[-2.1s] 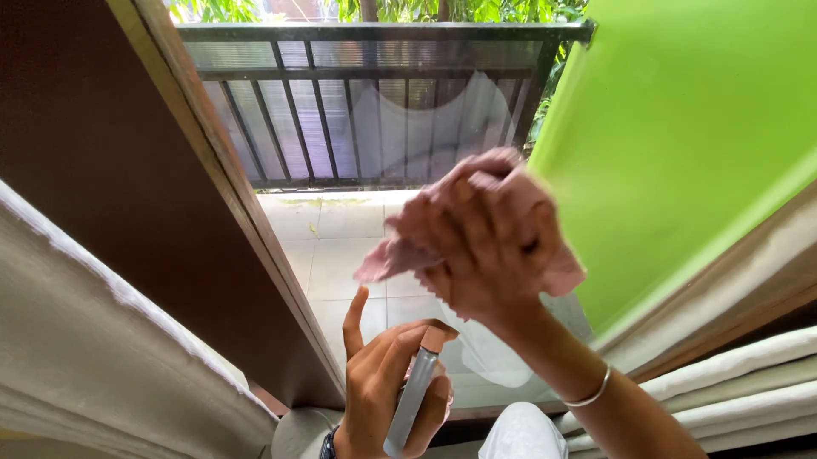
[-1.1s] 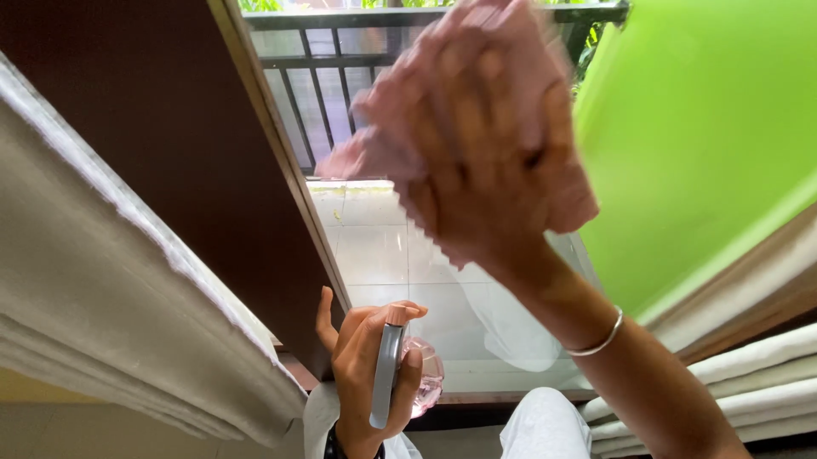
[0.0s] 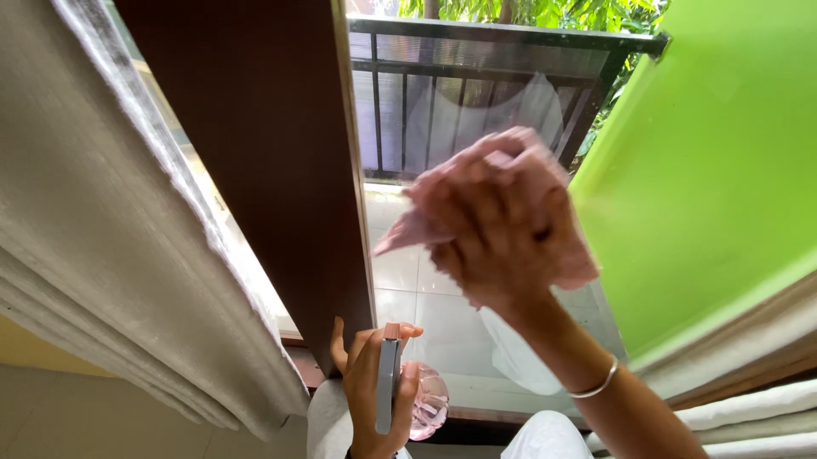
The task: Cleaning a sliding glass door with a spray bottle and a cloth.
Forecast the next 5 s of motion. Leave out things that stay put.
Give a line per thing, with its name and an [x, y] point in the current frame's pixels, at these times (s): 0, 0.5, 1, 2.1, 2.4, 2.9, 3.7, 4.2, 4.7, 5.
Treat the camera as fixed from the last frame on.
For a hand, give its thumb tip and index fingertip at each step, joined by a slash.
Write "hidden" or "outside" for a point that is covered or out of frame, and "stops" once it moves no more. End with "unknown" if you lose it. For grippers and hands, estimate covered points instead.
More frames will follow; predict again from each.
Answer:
pink cleaning cloth: [495, 210] [541, 313] [781, 250] [765, 226] [780, 224] [508, 257] outside [617, 286] outside outside
pink spray bottle with grey trigger head: [403, 390] [415, 390] [466, 382] [515, 390] [531, 389] [517, 397] [547, 397] [577, 392] [647, 387] [733, 332]
left hand: [414, 363]/[412, 329] [424, 374]/[426, 340] [472, 369]/[470, 337] [533, 375]/[528, 349] [548, 374]/[548, 343] [534, 385]/[530, 340] [566, 379]/[563, 351] [599, 373]/[597, 345] [672, 373]/[684, 331] [763, 310]/[775, 257]
right hand: [435, 232]/[439, 187] [492, 321]/[478, 311] [709, 257]/[801, 221] [689, 239]/[746, 188] [759, 197]/outside [472, 263]/[459, 242] [738, 225]/[816, 185] [577, 285]/[587, 264] [723, 234]/[742, 199] outside

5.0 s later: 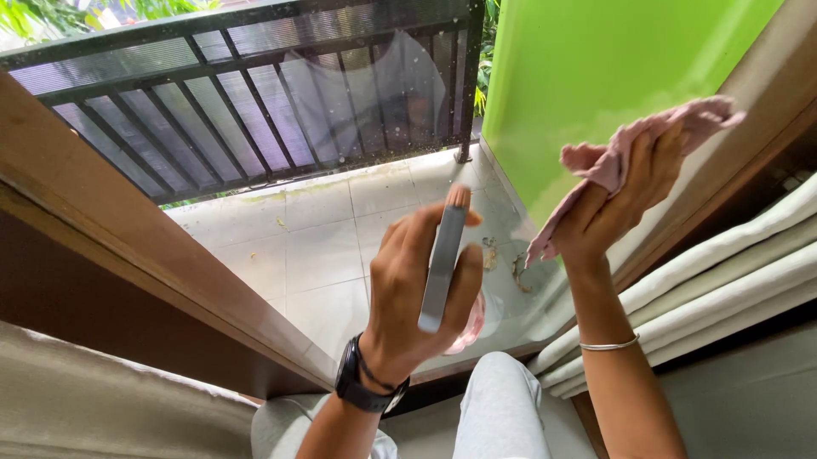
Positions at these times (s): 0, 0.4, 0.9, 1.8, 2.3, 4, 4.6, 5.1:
pink cleaning cloth: [625, 159] [608, 174] [413, 147] [397, 364] [398, 391] [455, 149] [394, 223] [398, 235]
pink spray bottle with grey trigger head: [449, 283] [451, 271] [374, 328] [371, 457] outside [342, 400] [306, 390] [298, 394]
left hand: [474, 254]/[465, 203] [471, 235]/[467, 208] [387, 293]/[391, 258] [381, 410]/[388, 341] [393, 456]/[405, 378] [356, 373]/[344, 341] [322, 356]/[306, 332] [335, 379]/[280, 365]
right hand: [608, 171]/[636, 134] [583, 178]/[621, 151] [359, 190]/[370, 153] [382, 359]/[382, 335] [396, 386]/[392, 377] [422, 177]/[421, 145] [349, 235]/[327, 223] [362, 277]/[327, 246]

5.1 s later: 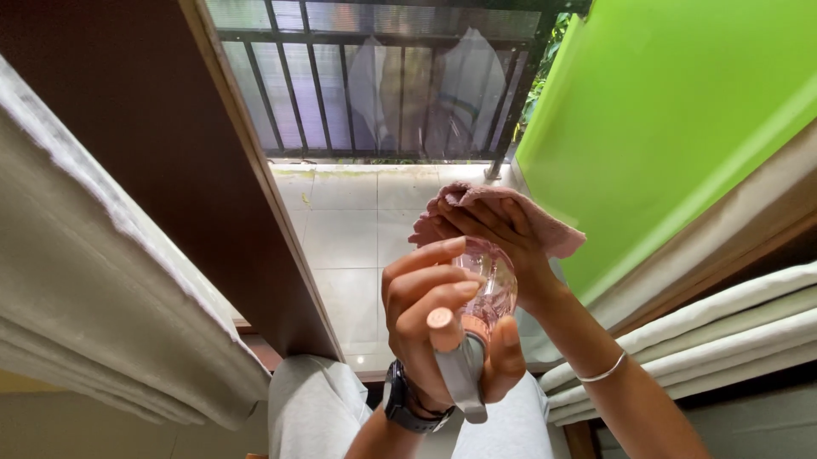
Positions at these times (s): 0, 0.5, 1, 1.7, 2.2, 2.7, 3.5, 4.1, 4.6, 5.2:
pink cleaning cloth: [500, 217] [513, 212] [526, 205] [525, 138] [498, 209] [400, 165] [480, 154] [377, 238] [393, 180] [380, 264]
pink spray bottle with grey trigger head: [472, 321] [511, 325] [454, 336] [460, 352] [416, 340] [376, 344] [419, 359] [386, 373] [378, 381] [379, 382]
left hand: [506, 316]/[464, 290] [566, 313]/[496, 293] [497, 314]/[461, 268] [491, 342]/[471, 280] [443, 332]/[421, 270] [412, 323]/[379, 269] [443, 345]/[422, 297] [413, 361]/[395, 312] [410, 361]/[385, 316] [407, 361]/[382, 323]
right hand: [451, 251]/[431, 214] [500, 232]/[471, 193] [471, 228]/[450, 205] [447, 190]/[477, 115] [418, 233]/[410, 203] [340, 205]/[328, 151] [396, 187]/[377, 163] [350, 253]/[310, 231] [349, 218]/[312, 199] [352, 276]/[309, 267]

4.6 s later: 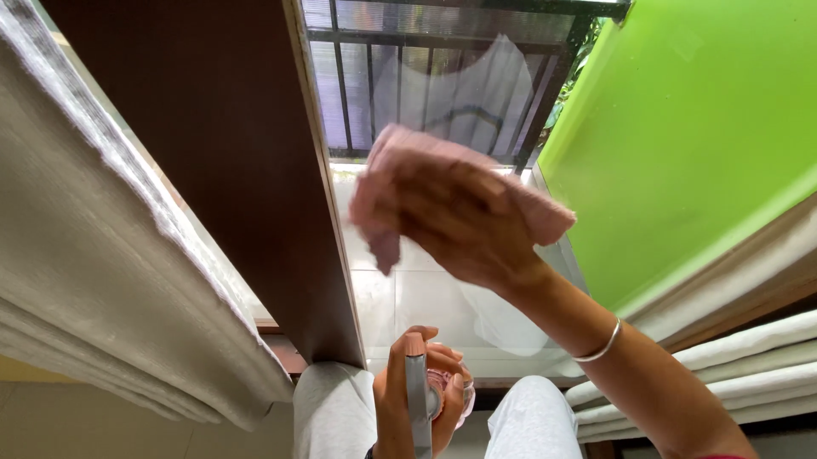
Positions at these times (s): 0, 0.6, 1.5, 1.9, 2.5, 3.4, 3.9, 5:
pink cleaning cloth: [449, 191] [422, 275] [560, 162] [595, 250] [656, 179] [718, 181] [793, 218] outside
pink spray bottle with grey trigger head: [428, 398] [428, 400] [472, 398] [513, 401] [594, 397] [674, 368] [719, 346] [746, 362]
left hand: [459, 378]/[435, 331] [454, 378]/[432, 337] [500, 380]/[480, 336] [538, 381]/[527, 341] [622, 374]/[606, 325] [693, 351]/[714, 298] [734, 346]/[765, 287] [768, 359]/[798, 301]
right hand: [400, 228]/[367, 208] [393, 285]/[353, 275] [475, 201]/[493, 144] [529, 263]/[533, 234] [576, 213]/[603, 155] [635, 206]/[633, 177] [709, 228]/[801, 184] outside

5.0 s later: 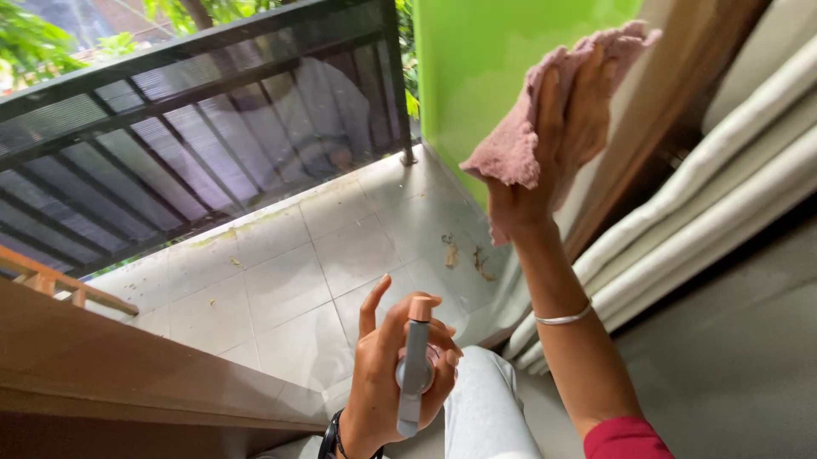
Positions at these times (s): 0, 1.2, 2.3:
pink cleaning cloth: [551, 117] [624, 117] [472, 217]
pink spray bottle with grey trigger head: [416, 372] [457, 364] [418, 373]
left hand: [450, 350]/[439, 299] [487, 347]/[483, 301] [454, 354]/[426, 295]
right hand: [465, 158]/[549, 72] [558, 127]/[584, 109] [430, 236]/[430, 231]

